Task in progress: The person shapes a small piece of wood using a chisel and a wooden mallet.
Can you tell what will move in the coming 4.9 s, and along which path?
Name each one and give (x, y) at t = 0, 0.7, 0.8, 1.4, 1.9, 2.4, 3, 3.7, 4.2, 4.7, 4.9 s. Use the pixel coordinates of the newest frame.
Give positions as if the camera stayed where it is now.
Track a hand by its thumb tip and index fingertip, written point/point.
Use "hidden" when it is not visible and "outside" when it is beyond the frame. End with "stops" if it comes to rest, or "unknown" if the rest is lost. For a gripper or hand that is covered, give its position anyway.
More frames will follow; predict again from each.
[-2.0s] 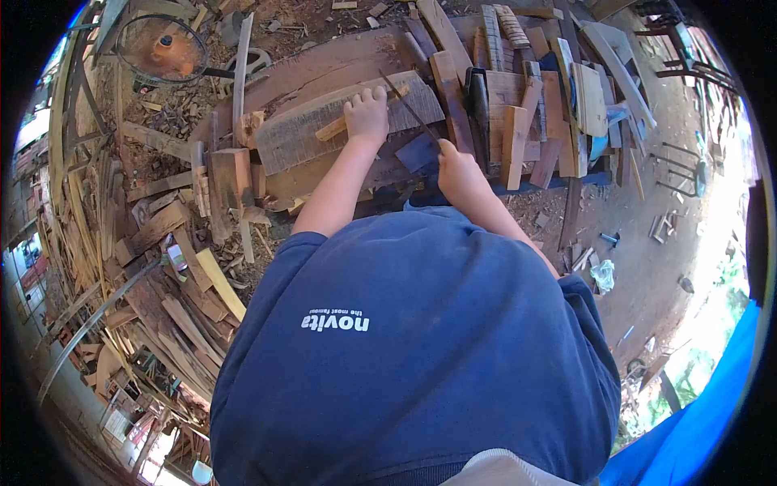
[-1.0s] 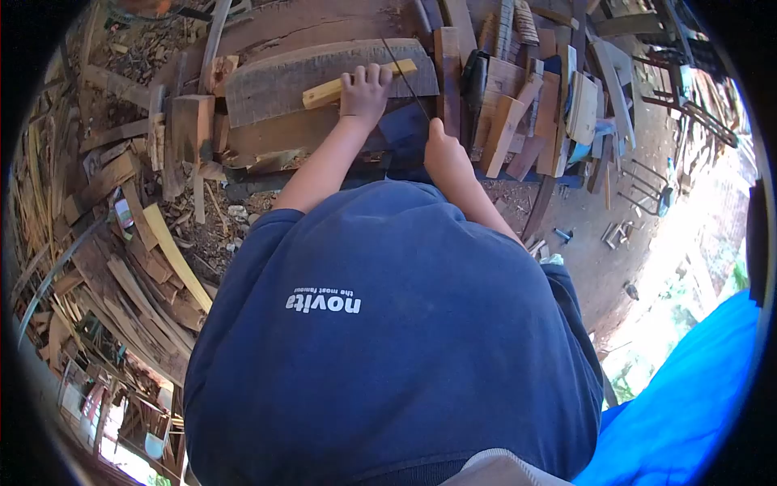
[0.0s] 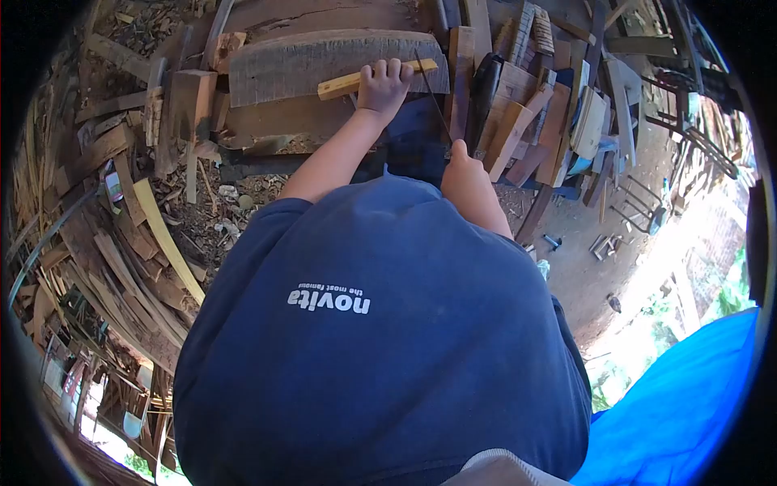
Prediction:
small light wood workpiece: (376, 78) (377, 79) (377, 79) (376, 78) (375, 78) (376, 78) (366, 72) (355, 53) (358, 50) stops
long metal file: (435, 100) (426, 78) (429, 82) (436, 104) (422, 71) (437, 103) (426, 72) (423, 69) (421, 60) (418, 49) (399, 23)
left hand: (402, 75)/(401, 72) (404, 75)/(403, 72) (402, 73)/(401, 70) (400, 73)/(400, 70) (399, 73)/(400, 70) (400, 72)/(400, 68) (397, 63)/(396, 56) (386, 49)/(386, 35) (388, 29)/(380, 31) stops
right hand: (457, 165)/(457, 156) (447, 136)/(449, 128) (450, 140)/(451, 131) (460, 169)/(464, 158) (446, 138)/(446, 119) (462, 165)/(463, 159) (455, 135)/(456, 124) (454, 130)/(456, 128) (446, 112)/(448, 106) (446, 100)/(446, 97) (425, 71)/(428, 69)

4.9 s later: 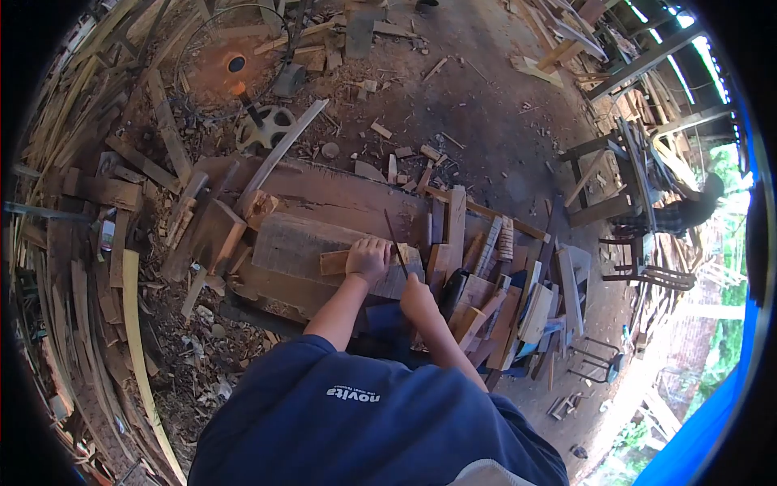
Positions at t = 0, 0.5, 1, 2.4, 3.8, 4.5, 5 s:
small light wood workpiece: (364, 259) (363, 257) (364, 255) (364, 254) (365, 253) (367, 248) (369, 280)
long metal file: (397, 245) (400, 260) (398, 244) (398, 243) (399, 247) (459, 298) (434, 289)
left hand: (389, 246)/(382, 247) (387, 243)/(381, 245) (389, 243)/(381, 246) (386, 238)/(379, 241) (388, 237)/(382, 241) (389, 234)/(383, 235) (394, 283)/(393, 274)
right hand: (408, 288)/(411, 286) (412, 302)/(413, 300) (409, 286)/(409, 282) (413, 279)/(413, 279) (412, 282)/(413, 280) (459, 338)/(461, 340) (429, 330)/(440, 321)

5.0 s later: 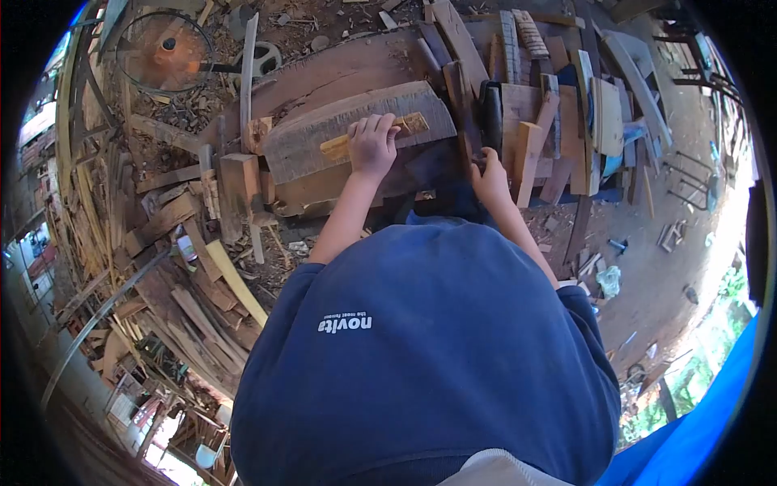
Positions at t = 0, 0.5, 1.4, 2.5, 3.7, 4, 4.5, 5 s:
chisel with dark handle: (493, 122) (496, 127) (413, 143) (397, 146) (389, 97) (381, 99) (382, 94) (403, 100)
left hand: (396, 126)/(390, 118) (413, 141)/(394, 103) (416, 115)/(432, 103) (362, 140)/(378, 121) (427, 102)/(397, 92) (421, 100)/(385, 91) (425, 93)/(384, 83) (433, 98)/(413, 87)
right hand: (476, 165)/(485, 149) (496, 154)/(511, 145) (418, 169)/(401, 157) (480, 211)/(469, 205) (518, 197)/(536, 187) (518, 197)/(536, 188) (520, 197)/(536, 187) (517, 191)/(539, 185)

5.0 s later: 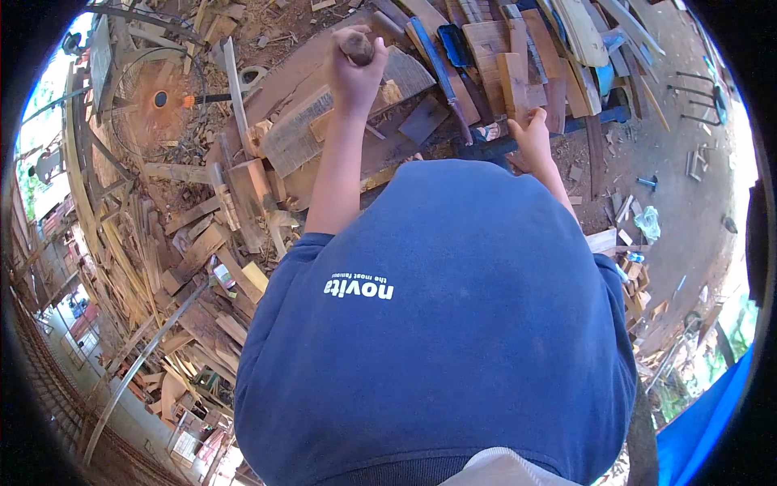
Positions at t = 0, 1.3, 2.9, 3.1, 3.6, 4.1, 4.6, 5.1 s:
chisel with dark handle: (358, 53) (359, 54) (371, 62) (368, 52) (411, 113) (344, 124) (308, 66) (366, 83)
rectangular wooden block mallet: (514, 90) outside outside outside (468, 13) (537, 101) (477, 121) (426, 118)
left hand: (376, 36)/(351, 31) (385, 46)/(353, 32) (396, 46)/(376, 36) (386, 45)/(370, 37) (415, 97)/(401, 96) (360, 99)/(346, 109) (325, 55)/(306, 58) (391, 85)/(364, 68)
right hand: (512, 121)/(533, 110) (288, 48)/outside (372, 40)/(389, 24) (353, 10)/outside (453, 29)/(467, 9) (527, 122)/(533, 122) (485, 153)/(503, 146) (450, 152)/(460, 133)

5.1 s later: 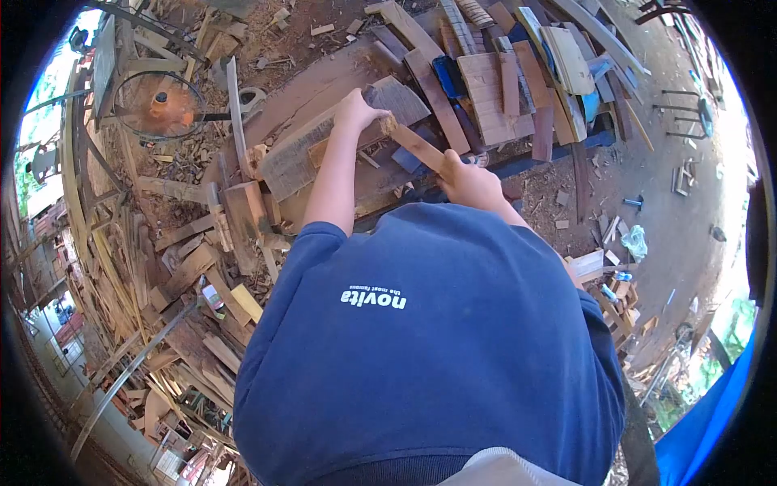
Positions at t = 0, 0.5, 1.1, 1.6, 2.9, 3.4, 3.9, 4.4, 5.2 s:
chisel with dark handle: (364, 112) (365, 108) (354, 118) (324, 95) (341, 64) (355, 70) (364, 85) (358, 152) (316, 136)
rectangular wooden block mallet: (421, 148) (411, 142) (426, 159) (444, 167) (449, 143) (408, 36) (322, 35) (423, 58) (479, 158)
left hand: (388, 115)/(363, 97) (385, 111)/(365, 93) (372, 113)/(357, 108) (319, 65)/(321, 81) (353, 44)/(337, 50) (375, 61)/(356, 59) (383, 78)/(364, 65) (375, 130)/(366, 134) (287, 128)/(288, 134)
right hand: (444, 181)/(453, 163) (437, 174)/(439, 156) (439, 182)/(450, 167) (453, 192)/(468, 177) (457, 166)/(467, 153) (400, 76)/(424, 29) (319, 93)/(339, 44) (420, 98)/(443, 77) (476, 188)/(487, 187)

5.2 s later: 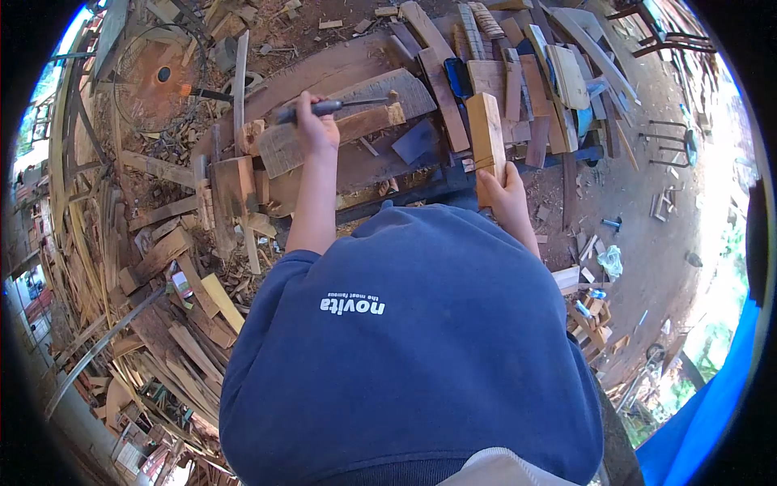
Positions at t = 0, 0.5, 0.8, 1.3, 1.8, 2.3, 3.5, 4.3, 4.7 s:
chisel with dark handle: (330, 107) (366, 68) (391, 60) (402, 62) (403, 63) (406, 63) (405, 74) (399, 78) hidden
rectangular wooden block mallet: (487, 146) (488, 149) (483, 144) (476, 127) (476, 121) (478, 116) (492, 31) (400, 30) (405, 69)
left hand: (303, 95)/(303, 101) (385, 56)/(376, 63) (413, 57)/(405, 59) (418, 67)/(416, 63) (418, 64)/(416, 65) (421, 67)/(418, 64) (419, 72)/(416, 70) (423, 67)/(417, 63) (427, 78)/(422, 67)
right hand: (483, 172)/(491, 175) (484, 177)/(492, 179) (481, 176)/(492, 174) (477, 162)/(489, 160) (479, 158)/(490, 157) (481, 154)/(492, 152) (453, 51)/(473, 35) (430, 85)/(446, 50) (439, 113)/(451, 82)

